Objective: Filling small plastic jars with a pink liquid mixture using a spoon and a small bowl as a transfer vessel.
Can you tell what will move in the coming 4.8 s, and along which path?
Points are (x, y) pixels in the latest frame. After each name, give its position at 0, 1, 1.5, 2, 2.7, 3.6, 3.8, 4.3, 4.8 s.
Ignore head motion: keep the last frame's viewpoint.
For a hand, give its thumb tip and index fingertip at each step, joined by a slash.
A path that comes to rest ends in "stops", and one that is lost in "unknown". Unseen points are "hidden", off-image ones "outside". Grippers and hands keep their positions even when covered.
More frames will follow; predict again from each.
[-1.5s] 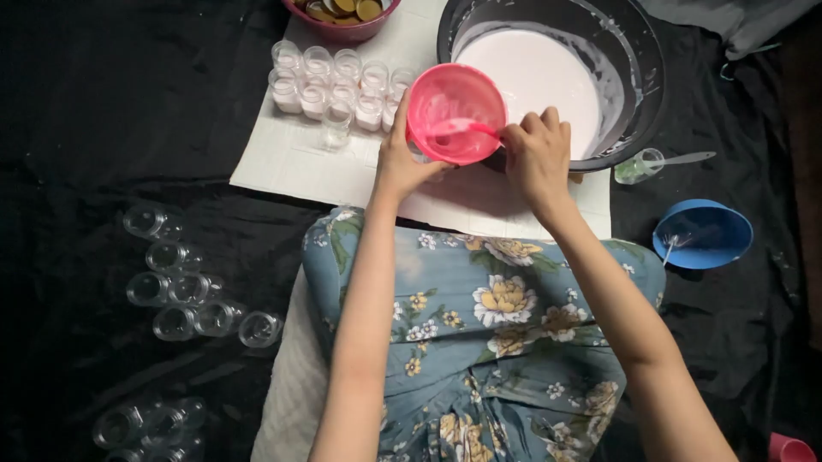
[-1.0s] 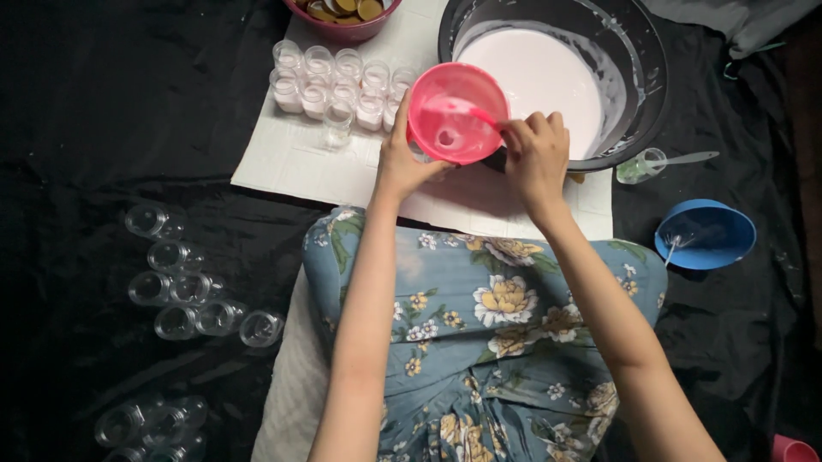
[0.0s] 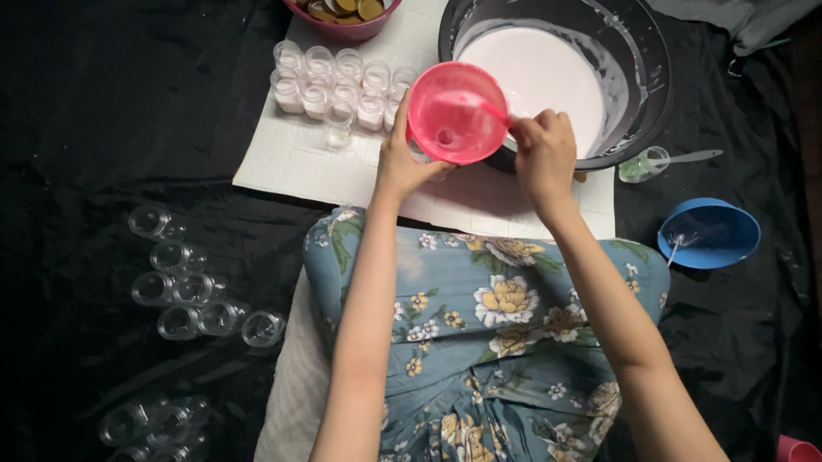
pink plastic spoon: (488, 110) (487, 126) (490, 127) (490, 128) (489, 130) (487, 136) (500, 114) (493, 122) (490, 138)
right hand: (513, 129)/(512, 127) (504, 141)/(506, 143) (504, 143)/(511, 149) (508, 143)/(514, 147) (505, 141)/(509, 144) (496, 147)/(502, 149) (516, 131)/(522, 136) (504, 138)/(511, 140) (509, 141)/(515, 134)

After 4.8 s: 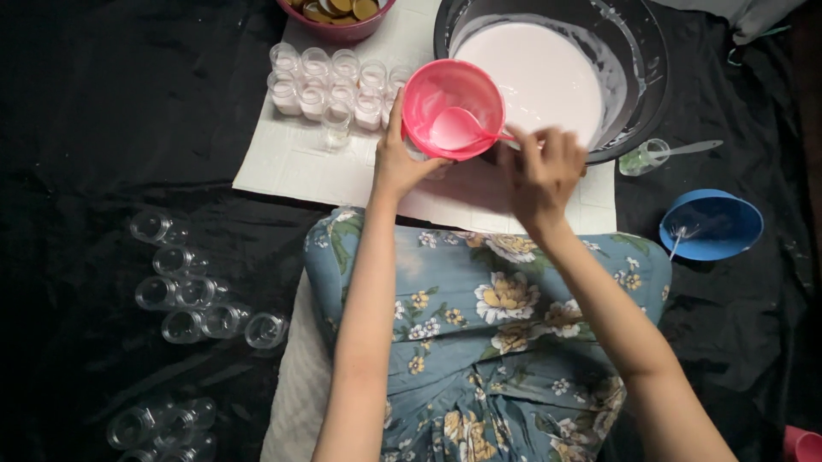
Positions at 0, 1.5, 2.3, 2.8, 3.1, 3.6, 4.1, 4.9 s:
pink plastic funnel: (453, 109) (569, 39) (550, 62) (554, 62) (555, 62) stops
pink plastic spoon: (485, 133) (602, 80) (571, 95) (572, 95) stops
small jar of pink mixture: (417, 153) (417, 153) (430, 153) (371, 138) (341, 130) (298, 119) (306, 127) (306, 127)
pair of clear plastic jars: (167, 243) (167, 243) (167, 243) (167, 243) (167, 243) (167, 243) (171, 240) (212, 170)
left hand: (453, 161)/(401, 90) (425, 139)/(397, 114) (429, 174)/(420, 143) (340, 159)/(318, 148) (314, 149)/(284, 135) (317, 131)/(284, 117) (163, 241)/(142, 220) (211, 177)/(203, 175)
right hand: (505, 136)/(511, 129) (573, 93)/(588, 90) (550, 115)/(559, 105) (551, 111)/(563, 105) (550, 111)/(563, 107) (548, 109)/(561, 106) (560, 115)/(562, 105) (555, 112)/(566, 103)

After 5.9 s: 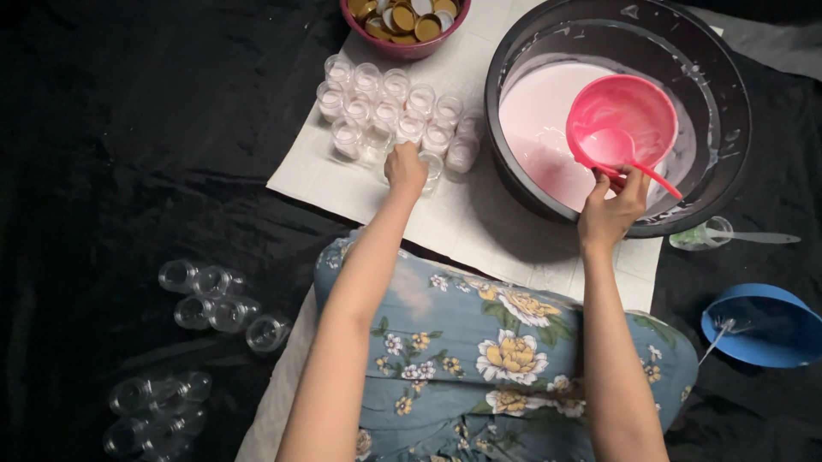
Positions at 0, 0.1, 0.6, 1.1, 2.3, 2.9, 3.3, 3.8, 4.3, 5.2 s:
pair of clear plastic jars: (207, 296) (207, 296) (213, 294) (219, 291) (244, 240) (468, 205) (419, 203) (393, 188) (399, 194) (400, 188)
pair of clear plastic jars: (249, 323) (249, 323) (249, 323) (249, 323) (249, 323) (249, 323) (249, 323) (249, 323) (249, 323) (279, 331)
left hand: (421, 163)/(415, 157) (428, 160)/(415, 154) (241, 266)/(209, 243) (247, 291)/(200, 273) (271, 244)/(239, 214) (469, 224)/(484, 182) (438, 213)/(448, 188) (410, 190)/(413, 164) (413, 196)/(388, 148) (267, 308)/(245, 290)

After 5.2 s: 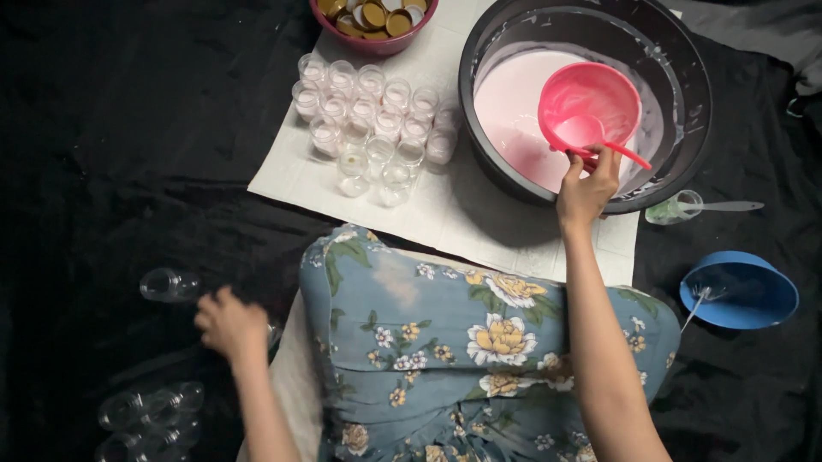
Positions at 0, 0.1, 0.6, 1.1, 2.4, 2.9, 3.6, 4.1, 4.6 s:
pink plastic funnel: (590, 109) (589, 107) (592, 109) (594, 110) (592, 109) (593, 109) (594, 102) (613, 104) (518, 123)
pink plastic spoon: (602, 142) (603, 141) (607, 142) (607, 143) (606, 143) (607, 143) (606, 141) (624, 151) (545, 164)
pair of clear plastic jars: (266, 331) (250, 323) (250, 301) (287, 162) (322, 166) stops
small clear plastic jar: (168, 285) (168, 285) (168, 285) (168, 285) (174, 284) (329, 171) (447, 188) (449, 189) (433, 183)
left hand: (251, 309)/(227, 293) (247, 331)/(217, 304) (249, 309)/(240, 306) (284, 167)/(284, 166) (198, 279)/(155, 266) (354, 185)/(309, 151) (449, 203)/(438, 167) (448, 185)/(423, 158) (413, 166)/(378, 134)
right hand: (573, 148)/(587, 148) (577, 152)/(587, 150) (576, 148)/(590, 149) (578, 149)/(593, 149) (578, 152)/(589, 149) (576, 151)/(590, 150) (577, 151)/(591, 150) (599, 163)/(610, 159) (530, 183)/(539, 178)

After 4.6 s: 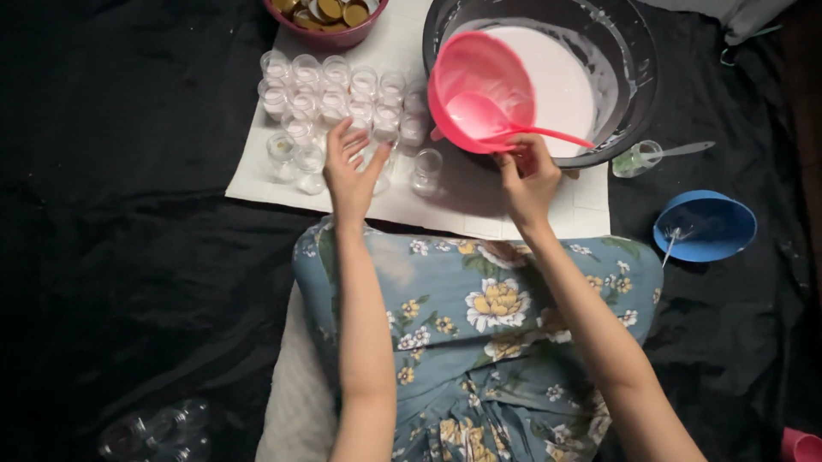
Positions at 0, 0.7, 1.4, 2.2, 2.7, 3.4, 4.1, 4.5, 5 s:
pink plastic funnel: (482, 92) (448, 119) (445, 119) stops
pink plastic spoon: (512, 128) (483, 141) (480, 138) (539, 95) (507, 125) (521, 93) (530, 95) (538, 97) (554, 78)
left hand: (388, 146)/(349, 120) (440, 169)/(424, 128) (439, 168)/(417, 141) (436, 164)/(416, 136) (434, 164)/(415, 131) (437, 164)/(406, 118) stops
right hand: (501, 149)/(509, 142) (471, 164)/(476, 155) (511, 137)/(514, 140) (539, 112)/(559, 106) (520, 125)/(522, 137) (550, 103)/(540, 117) (561, 108)/(551, 120) (567, 104)/(557, 118) (585, 89)/(578, 103)

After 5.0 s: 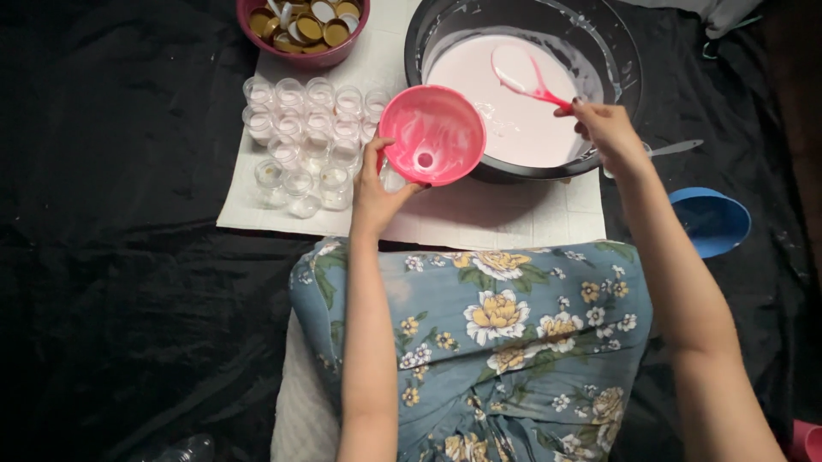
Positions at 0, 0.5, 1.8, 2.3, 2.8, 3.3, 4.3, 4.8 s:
pink plastic spoon: (538, 90) (533, 84) (490, 124) (490, 126) (487, 130) (485, 132) stops
right hand: (570, 99)/(564, 112) (573, 93)/(565, 105) (527, 139)/(521, 134) (525, 145)/(520, 140) (523, 150)/(519, 147) (518, 154)/(515, 148) (519, 159)/(520, 148) (513, 165)/(514, 156)

